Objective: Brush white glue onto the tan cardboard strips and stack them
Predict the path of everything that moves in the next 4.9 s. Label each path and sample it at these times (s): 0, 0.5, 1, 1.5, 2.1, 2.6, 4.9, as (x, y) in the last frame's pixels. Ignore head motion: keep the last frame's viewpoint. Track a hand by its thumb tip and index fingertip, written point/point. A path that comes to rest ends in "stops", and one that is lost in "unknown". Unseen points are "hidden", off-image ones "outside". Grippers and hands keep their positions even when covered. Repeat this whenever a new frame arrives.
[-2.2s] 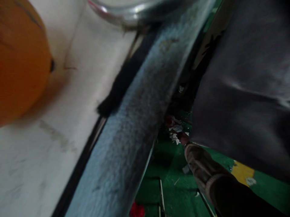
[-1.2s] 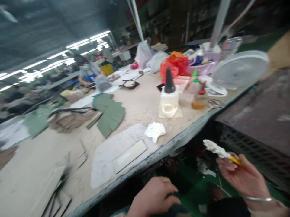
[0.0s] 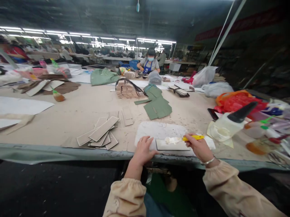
yellow-handled glue brush: (185, 139) (178, 139) (177, 140) (193, 139) (207, 139) (178, 141) (201, 130)
left hand: (157, 153)/(153, 139) (160, 151)/(159, 138) (160, 150)/(158, 140) (159, 148)/(158, 139) (159, 149)/(158, 140) (160, 151)/(158, 140) (136, 117)/(133, 118)
right hand: (186, 136)/(185, 138) (178, 135)/(177, 139) (176, 137)/(177, 141) (192, 136)/(193, 140) (204, 136)/(205, 140) (177, 139)/(177, 142) (205, 129)/(200, 129)

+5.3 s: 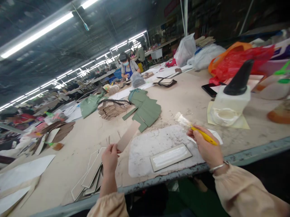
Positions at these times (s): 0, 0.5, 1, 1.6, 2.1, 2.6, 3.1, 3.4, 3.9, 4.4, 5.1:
yellow-handled glue brush: (195, 129) (193, 133) (186, 137) (183, 139) stops
tan cardboard strip: (128, 136) (170, 155) (167, 155) stops
left hand: (115, 144)/(118, 146) (153, 155)/(155, 159) (146, 165)/(148, 167) (152, 167)/(152, 170) (152, 168)/(152, 170) (152, 168)/(152, 170) (152, 167)/(152, 170) (152, 166)/(152, 169) (153, 166)/(152, 170) (153, 166)/(151, 160) (157, 167)/(152, 155)
right hand: (195, 131)/(193, 126) (185, 139)/(190, 134) (180, 141)/(183, 136) (179, 144)/(180, 139) (180, 145)/(181, 139) (180, 144)/(181, 139) (180, 144)/(180, 139) (180, 144)/(180, 139) stops

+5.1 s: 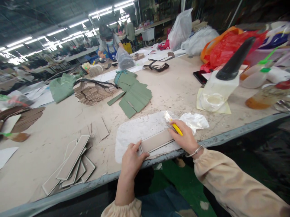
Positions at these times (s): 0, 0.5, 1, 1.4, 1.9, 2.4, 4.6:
yellow-handled glue brush: (174, 124) (174, 124) (174, 125) (174, 125) (173, 125) (170, 127) (174, 134)
left hand: (146, 153)/(140, 141) (146, 154)/(140, 142) (147, 153)/(140, 142) (144, 150)/(141, 142) (144, 149)/(141, 142) (143, 149)/(141, 142) (153, 155)/(146, 143)
right hand: (172, 130)/(170, 125) (172, 129)/(171, 124) (172, 129)/(170, 125) (172, 130)/(170, 125) (173, 130)/(170, 125) (170, 132)/(165, 128) (176, 145)/(170, 141)

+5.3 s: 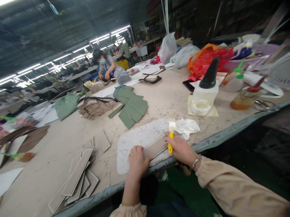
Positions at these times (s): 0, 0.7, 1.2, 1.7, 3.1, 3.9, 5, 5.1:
yellow-handled glue brush: (171, 136) (174, 126) (168, 128) (160, 122) (166, 130) (168, 127) (170, 129) (170, 129)
pale dark-edged backing panel: (155, 149) (155, 152) (152, 152) (105, 160) hidden (88, 157) stops
tan cardboard strip: (155, 148) (155, 152) (152, 152) (105, 160) hidden (88, 157) stops
pale dark-edged backing panel: hidden hidden hidden hidden (126, 118) (112, 116) (156, 150) (156, 150)
left hand: (147, 156)/(143, 150) (142, 154)/(142, 153) (142, 156)/(142, 162) (93, 169)/(98, 171) (125, 123)/(126, 123) (102, 122)/(105, 124) (127, 147)/(125, 146) (126, 146)/(127, 147)
right hand: (168, 145)/(165, 143) (166, 133)/(168, 133) (161, 132)/(163, 131) (154, 127)/(155, 128) (158, 136)/(159, 136) (163, 132)/(162, 131) (167, 134)/(165, 130) (166, 134)/(164, 130)

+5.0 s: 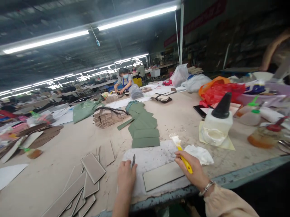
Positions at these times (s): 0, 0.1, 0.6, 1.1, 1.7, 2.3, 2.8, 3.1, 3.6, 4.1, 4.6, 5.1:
yellow-handled glue brush: (182, 154) (182, 154) (181, 147) (191, 152) (192, 162) (170, 168) (162, 172) (172, 166) (178, 160) (189, 156) (173, 183) (195, 162)
right hand: (178, 159)/(177, 154) (177, 159)/(175, 154) (171, 158)/(173, 151) (188, 156)/(186, 155) (192, 151)/(189, 158) (167, 164)/(168, 168) (161, 169)/(161, 172) (170, 163)/(171, 167) (174, 157)/(177, 163) (187, 152)/(190, 158) (172, 183)/(174, 186) (189, 160)/(189, 163)

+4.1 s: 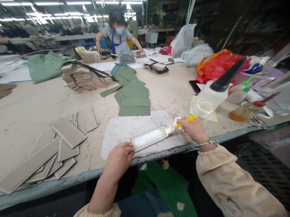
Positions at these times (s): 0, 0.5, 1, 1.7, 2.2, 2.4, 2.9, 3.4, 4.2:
yellow-handled glue brush: (180, 124) (161, 147) (188, 129) (180, 127) (157, 137) (162, 133) (155, 134) (154, 136) (177, 126)
right hand: (178, 120)/(180, 127) (160, 147)/(161, 149) (183, 127)/(181, 129) (178, 123)/(178, 128) (156, 135)/(159, 139) (158, 132)/(160, 136) (154, 132)/(154, 136) (154, 132)/(155, 136) (174, 123)/(175, 128)

